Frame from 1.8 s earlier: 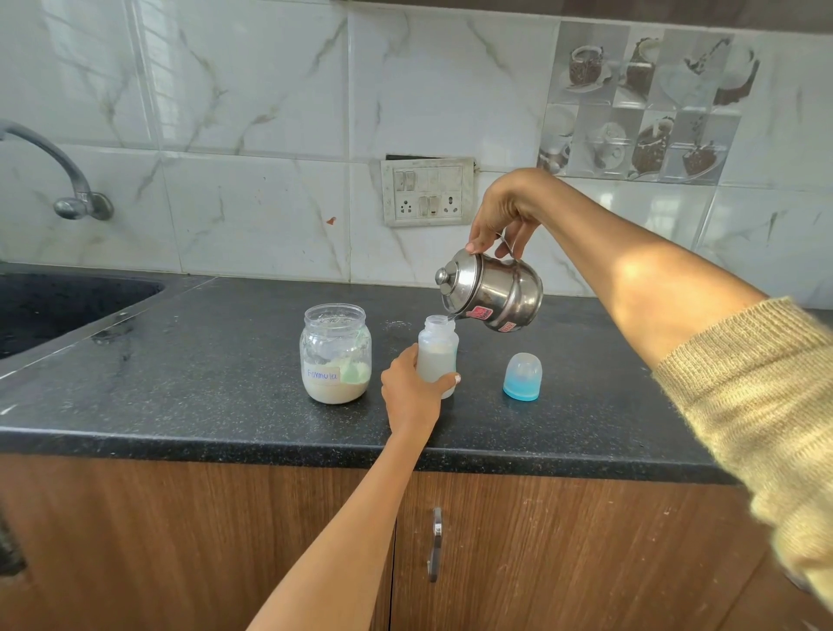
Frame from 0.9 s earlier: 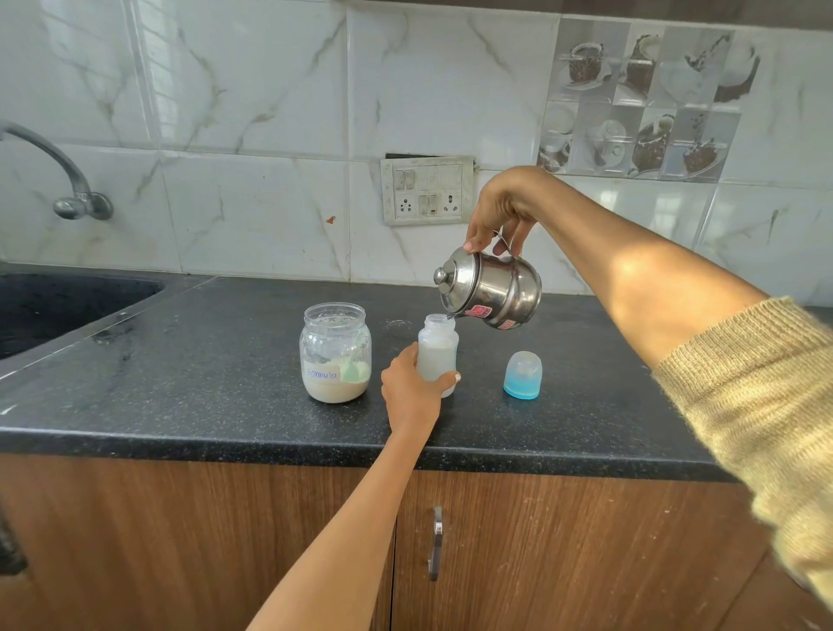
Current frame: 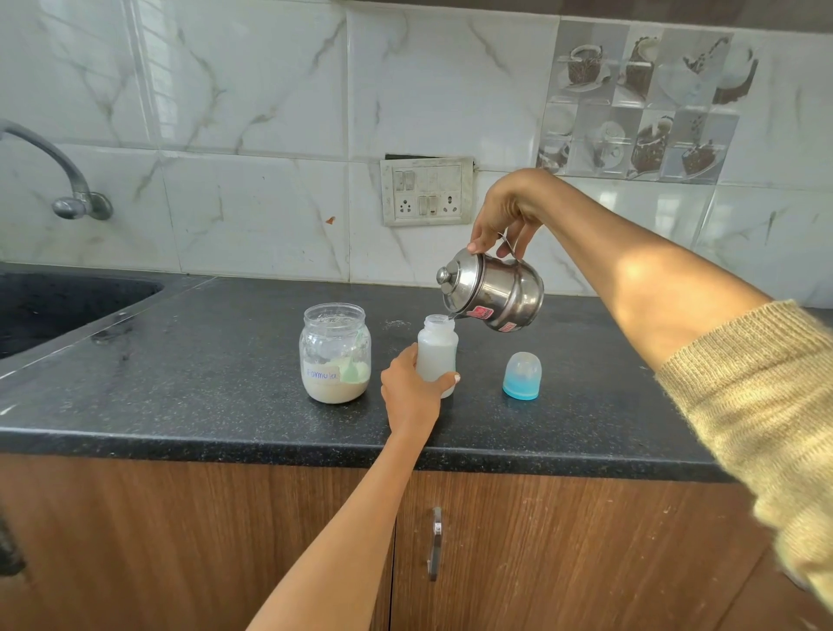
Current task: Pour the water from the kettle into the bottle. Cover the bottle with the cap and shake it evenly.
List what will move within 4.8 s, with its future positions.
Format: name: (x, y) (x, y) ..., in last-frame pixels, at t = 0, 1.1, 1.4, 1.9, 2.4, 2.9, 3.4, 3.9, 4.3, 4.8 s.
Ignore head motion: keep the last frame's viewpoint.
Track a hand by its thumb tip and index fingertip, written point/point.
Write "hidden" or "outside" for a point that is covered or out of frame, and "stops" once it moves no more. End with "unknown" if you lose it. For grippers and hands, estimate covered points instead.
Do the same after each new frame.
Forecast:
small steel kettle: (492, 291) (515, 305) (507, 279) (468, 277) (462, 278) (483, 314) stops
blue bottle cap with clear dome: (522, 376) (522, 376) (522, 376) (522, 376) (522, 376) (522, 376) (520, 379) (444, 293) (441, 313) (440, 321)
right hand: (470, 255)/(476, 249) (509, 275)/(503, 280) (507, 271)/(508, 276) (483, 292)/(481, 294) (480, 297)/(476, 299) (503, 342)/(504, 336) (513, 380)/(503, 356) (445, 290)/(421, 274) (445, 311)/(417, 302) (405, 310)/(449, 304)

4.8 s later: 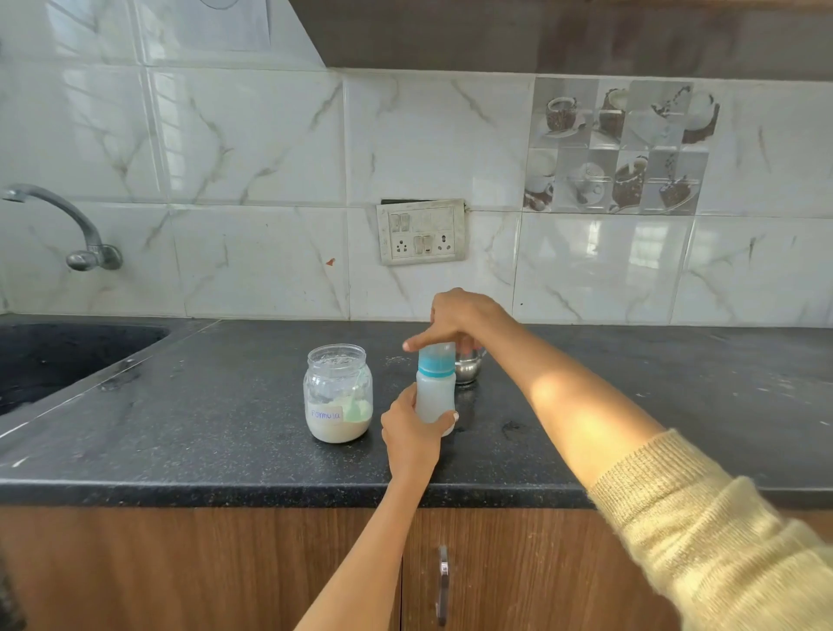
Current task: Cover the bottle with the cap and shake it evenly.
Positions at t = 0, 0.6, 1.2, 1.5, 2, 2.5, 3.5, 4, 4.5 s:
baby bottle: (436, 397) (436, 398) (436, 398) (435, 399) (436, 398) (435, 401) (452, 387) (451, 374) (449, 391)
blue bottle cap with clear dome: (437, 358) (438, 359) (437, 358) (437, 356) (436, 366) (437, 353) (447, 338) (467, 324) (447, 341)
left hand: (453, 409)/(422, 383) (452, 408)/(420, 382) (454, 409)/(422, 384) (455, 409)/(423, 385) (456, 411)/(427, 389) (453, 412)/(424, 385) (469, 427)/(409, 392) stops
right hand: (404, 349)/(446, 341) (408, 349)/(456, 343) (401, 350)/(437, 341) (422, 368)/(424, 348) (414, 355)/(444, 341) (416, 371)/(436, 358) (433, 385)/(450, 372) (434, 372)/(451, 356) (432, 388)/(449, 363)

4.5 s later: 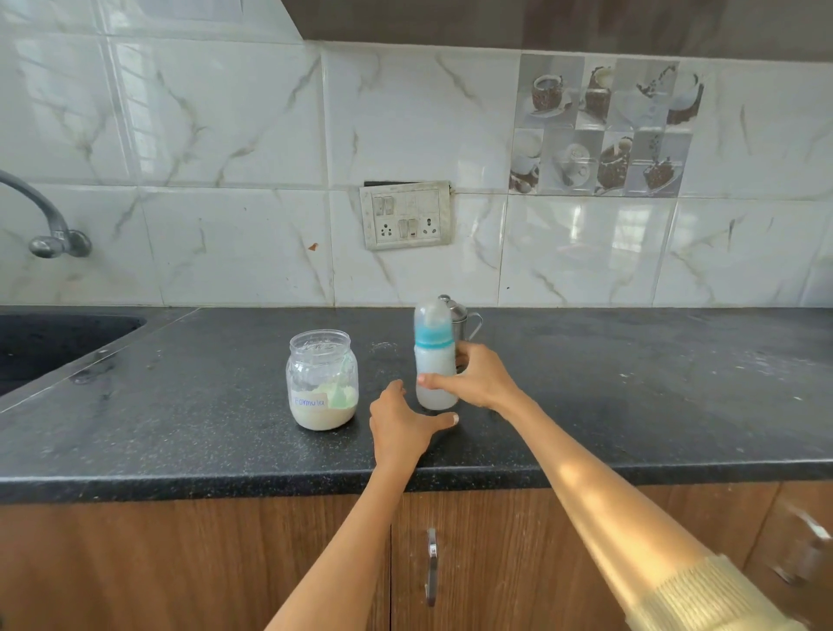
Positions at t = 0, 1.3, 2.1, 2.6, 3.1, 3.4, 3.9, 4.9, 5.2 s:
blue bottle cap with clear dome: (433, 325) (441, 317) (425, 331) (435, 323) (444, 314) (453, 310) (439, 315) (445, 323) (434, 341)
left hand: (456, 412)/(400, 378) (456, 410)/(406, 381) (458, 410)/(412, 381) (457, 412)/(412, 385) (458, 410)/(405, 381) (458, 409)/(402, 379) (459, 407)/(402, 378) (459, 407)/(403, 379) (452, 407)/(418, 384)
right hand: (419, 373)/(435, 348) (419, 366)/(434, 346) (416, 377)/(429, 355) (418, 376)/(429, 353) (421, 367)/(435, 342) (425, 367)/(438, 345) (423, 366)/(432, 340) (428, 375)/(434, 352) (420, 397)/(431, 364)

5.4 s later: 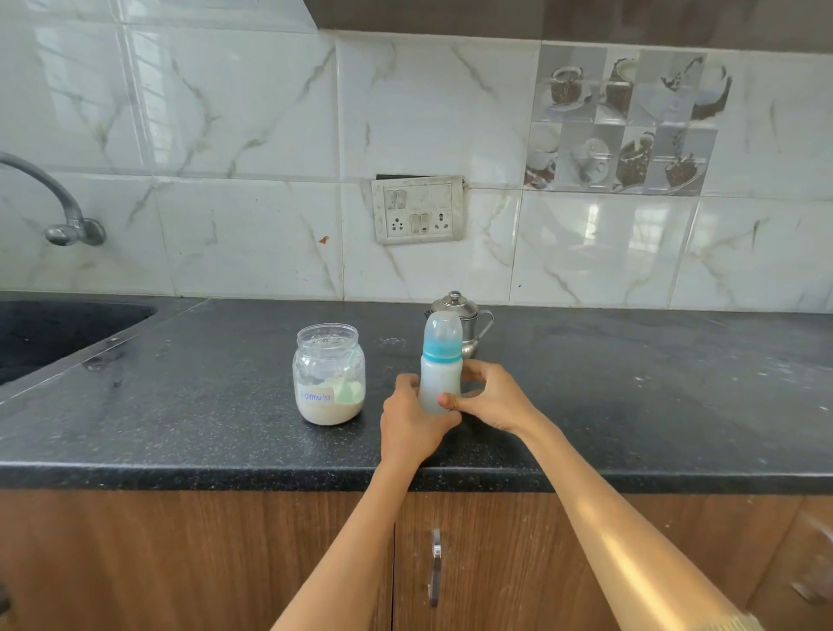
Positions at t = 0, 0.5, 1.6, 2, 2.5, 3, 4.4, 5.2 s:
baby bottle: (440, 385) (438, 390) (444, 375) (458, 360) (456, 366) (446, 369) (460, 358) (457, 356)
blue bottle cap with clear dome: (442, 337) (441, 337) (443, 320) (481, 311) (471, 315) (456, 320) (473, 309) (471, 307)
left hand: (459, 410)/(423, 378) (417, 414)/(412, 370) (411, 423)/(416, 378) (415, 419)/(419, 381) (433, 421)/(419, 381) stops
right hand: (433, 397)/(443, 365) (436, 414)/(460, 359) (420, 387)/(457, 301) (436, 364)/(480, 288) (440, 366)/(471, 290) (429, 369)/(456, 291) (450, 360)/(472, 284) (445, 354)/(474, 276)

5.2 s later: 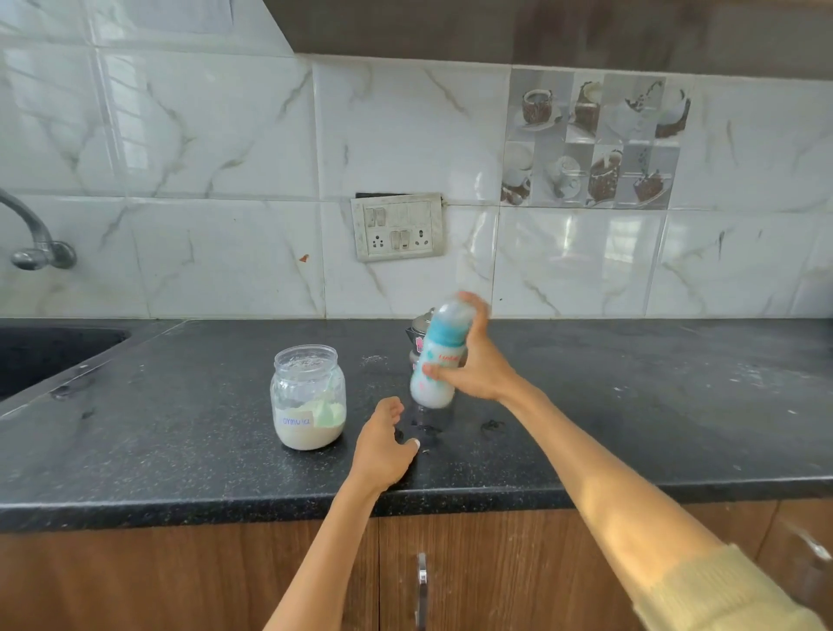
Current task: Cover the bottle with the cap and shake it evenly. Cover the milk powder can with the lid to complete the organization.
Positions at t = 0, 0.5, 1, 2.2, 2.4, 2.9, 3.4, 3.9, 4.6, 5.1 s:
baby bottle: (437, 373) (432, 402) (431, 403) (499, 362) (501, 358) (499, 351) stops
blue bottle cap with clear dome: (450, 324) (434, 350) (432, 351) (503, 322) (505, 319) stops
pale lavender jar lid: hidden hidden hidden (340, 371) (340, 371) hidden hidden hidden (300, 347) (296, 359)
left hand: (416, 441)/(399, 397) (427, 437)/(401, 395) (418, 434)/(413, 396) (422, 433)/(413, 395) (422, 432)/(413, 395) (404, 419)/(409, 391) (350, 432)/(232, 401) (340, 423)/(280, 404) (337, 428)/(286, 421) (335, 426)/(284, 415)
right hand: (425, 371)/(451, 293) (424, 406)/(439, 321) (428, 422)/(436, 384) (496, 374)/(505, 354) (498, 370)/(507, 351) (458, 380)/(481, 352) (337, 394)/(362, 360) (316, 395)/(317, 379) (325, 367)/(284, 331) (325, 376)/(268, 360)

